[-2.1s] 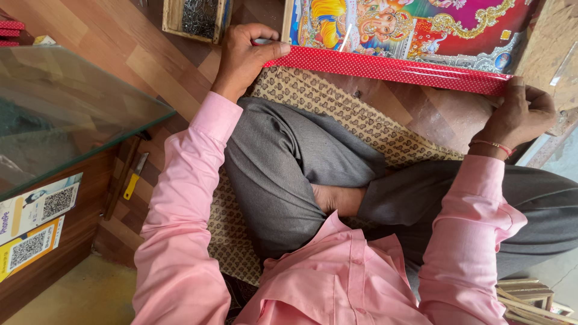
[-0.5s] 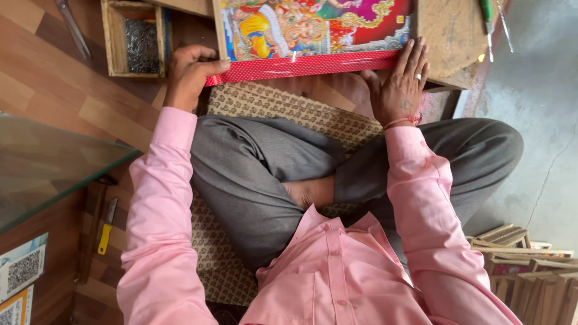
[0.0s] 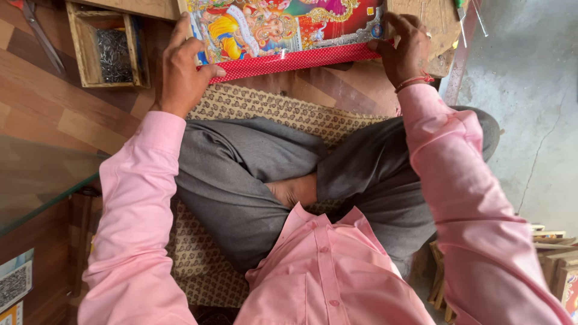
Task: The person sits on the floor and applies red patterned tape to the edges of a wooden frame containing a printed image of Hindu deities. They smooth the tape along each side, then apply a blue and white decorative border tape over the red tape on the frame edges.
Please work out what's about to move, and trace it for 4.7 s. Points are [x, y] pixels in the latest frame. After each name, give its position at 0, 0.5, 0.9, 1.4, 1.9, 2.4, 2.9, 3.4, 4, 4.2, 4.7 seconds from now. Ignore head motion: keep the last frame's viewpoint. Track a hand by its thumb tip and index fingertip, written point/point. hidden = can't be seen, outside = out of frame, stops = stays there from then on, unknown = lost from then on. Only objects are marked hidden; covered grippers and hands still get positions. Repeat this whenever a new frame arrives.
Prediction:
wooden framed picture of Hindu deities: [284, 25] [291, 25] [277, 11] [279, 8] [296, 4] outside outside outside outside outside outside
roll of red polka-dot tape: [204, 69] [207, 66] hidden hidden hidden hidden hidden [217, 73] [253, 104] [285, 124] hidden
left hand: [223, 70]/[204, 46] [219, 71]/[207, 36] [222, 56]/[203, 31] [230, 61]/[206, 28] [233, 58]/[215, 21] [236, 67]/[228, 31] [228, 65]/[231, 37] [229, 16]/[224, 22] [248, 30]/[253, 23] [254, 56]/[255, 53] [276, 21]/outside
right hand: [372, 45]/[387, 21] [378, 58]/[392, 28] [319, 53]/[341, 2] [274, 61]/outside [233, 64]/[240, 0] [363, 51]/[361, 2] [418, 47]/[398, 16] [385, 45]/[408, 12] [365, 33]/[353, 23] [384, 23]/[382, 15] unknown

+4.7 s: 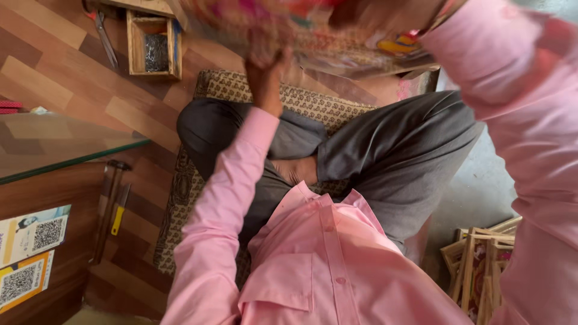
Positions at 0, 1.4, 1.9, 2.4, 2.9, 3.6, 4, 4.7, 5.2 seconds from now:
wooden framed picture of Hindu deities: [307, 32] [321, 76] [349, 82] [307, 75] [350, 71] [327, 86] [329, 78] [335, 76] [311, 77]
roll of red polka-dot tape: hidden [458, 88] [457, 87] [467, 88] [476, 73] [455, 82] [462, 80] [458, 79] [430, 88]
left hand: [287, 51]/[258, 28] [246, 28]/[245, 35] [247, 29]/[246, 37] [236, 25]/[238, 22] [305, 62]/[314, 41] [440, 87]/[442, 71] [440, 79]/[440, 75] [253, 44]/[243, 24] [234, 41]/[225, 18]

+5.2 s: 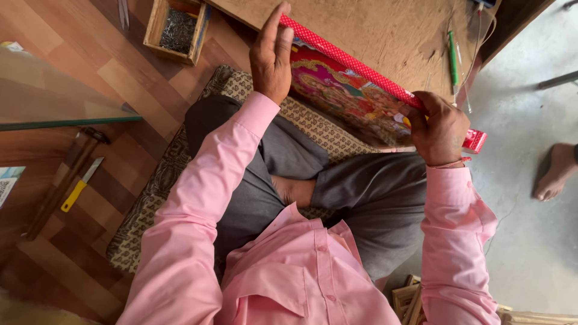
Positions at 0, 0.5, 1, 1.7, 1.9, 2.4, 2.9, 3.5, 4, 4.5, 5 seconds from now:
wooden framed picture of Hindu deities: [354, 95] [373, 48] [345, 31] [336, 58] [334, 66] [335, 66] [337, 71] [325, 78] [333, 80] [333, 80] [343, 81]
roll of red polka-dot tape: [474, 141] [421, 134] [389, 131] [373, 122] [382, 123] [353, 126] [258, 83] [243, 76] [251, 74] [250, 72] [260, 83]
left hand: [287, 34]/[283, 6] [310, 94]/[301, 87] [292, 65]/[292, 69] [331, 80]/[325, 64] [374, 141]/[381, 126] [354, 137]/[355, 128] [274, 92]/[253, 83] [260, 85]/[251, 70] [267, 76]/[260, 72] [267, 76]/[260, 72] [273, 78]/[269, 76]
right hand: [402, 108]/[413, 101] [458, 65]/[460, 62] [401, 94]/[389, 96] [392, 99]/[381, 98] [392, 99]/[379, 99] [384, 102]/[380, 108] [395, 97]/[388, 101] [378, 112]/[384, 105] [383, 110]/[387, 108] [386, 109]/[393, 106] [374, 118]/[394, 102]

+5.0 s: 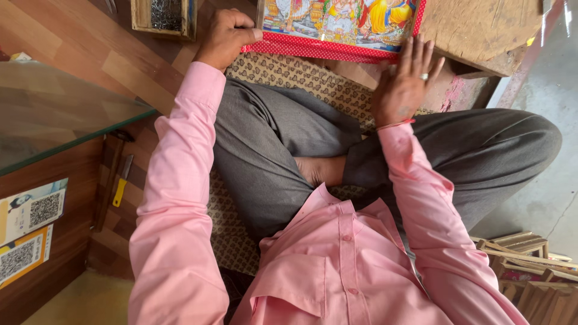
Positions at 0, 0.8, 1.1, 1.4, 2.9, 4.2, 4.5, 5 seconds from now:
wooden framed picture of Hindu deities: [341, 22] [348, 14] outside outside [405, 6] [413, 12] [420, 3] [397, 0]
roll of red polka-dot tape: [245, 42] [255, 56] [269, 68] [331, 97] outside [574, 34] [569, 30] outside
left hand: [259, 34]/[254, 32] [264, 41]/[263, 39] [288, 56]/[283, 57] [343, 80]/[339, 85] [333, 41]/[335, 40] outside outside outside
right hand: [386, 63]/[410, 38] [277, 69]/[287, 36] [365, 67]/[357, 62] [404, 59]/[409, 42] [485, 29]/outside [509, 9]/[522, 2] outside [493, 7]/outside

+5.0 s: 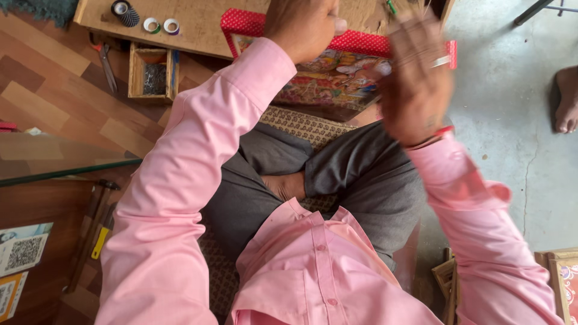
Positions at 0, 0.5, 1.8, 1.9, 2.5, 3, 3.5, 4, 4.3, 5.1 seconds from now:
wooden framed picture of Hindu deities: [321, 72] [318, 74] [322, 82] [321, 83] [321, 80] [338, 80] [322, 73] [330, 72] [322, 69] [305, 33]
roll of red polka-dot tape: [449, 54] [441, 66] [458, 81] [458, 86] [449, 72] [459, 88] [443, 75] [444, 74] [455, 74] [526, 61]
right hand: [374, 68]/[393, 30] [350, 71]/[357, 39] [317, 64]/[322, 47] [316, 65]/[325, 54] [457, 47]/[484, 27] [472, 74]/[466, 68] [438, 64]/[447, 50] [438, 59]/[443, 50] [430, 58]/[473, 37] outside

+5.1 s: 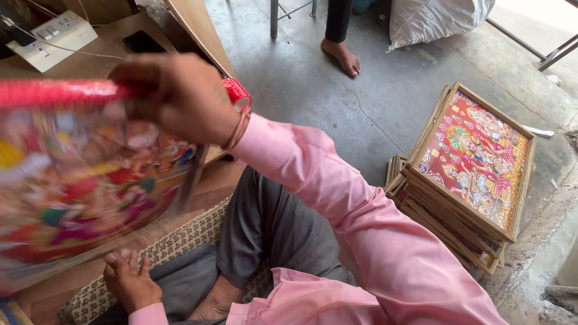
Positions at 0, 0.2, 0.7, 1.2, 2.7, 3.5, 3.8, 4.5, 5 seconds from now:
wooden framed picture of Hindu deities: [86, 181] [80, 147] [122, 197] [124, 186] [117, 212] [112, 232] [121, 228] [135, 206] [132, 210]
roll of red polka-dot tape: [238, 95] [235, 139] [231, 189] [219, 199] [186, 228] outside outside [18, 315] [17, 320]
left hand: [105, 259]/[110, 255] [76, 270]/[82, 256] [62, 258]/[71, 259] [60, 248]/[69, 251] [194, 233]/[187, 231] outside [49, 323]/[31, 317] [34, 298]/[19, 302] [36, 299]/[25, 306]
right hand: [121, 114]/[120, 85] [145, 75]/[150, 76] [205, 159]/[204, 156] [210, 177]/[210, 179] [199, 174]/[198, 179] [211, 175]/[205, 170] [212, 179]/[206, 171] [204, 170]/[207, 167] [204, 171]/[205, 167]

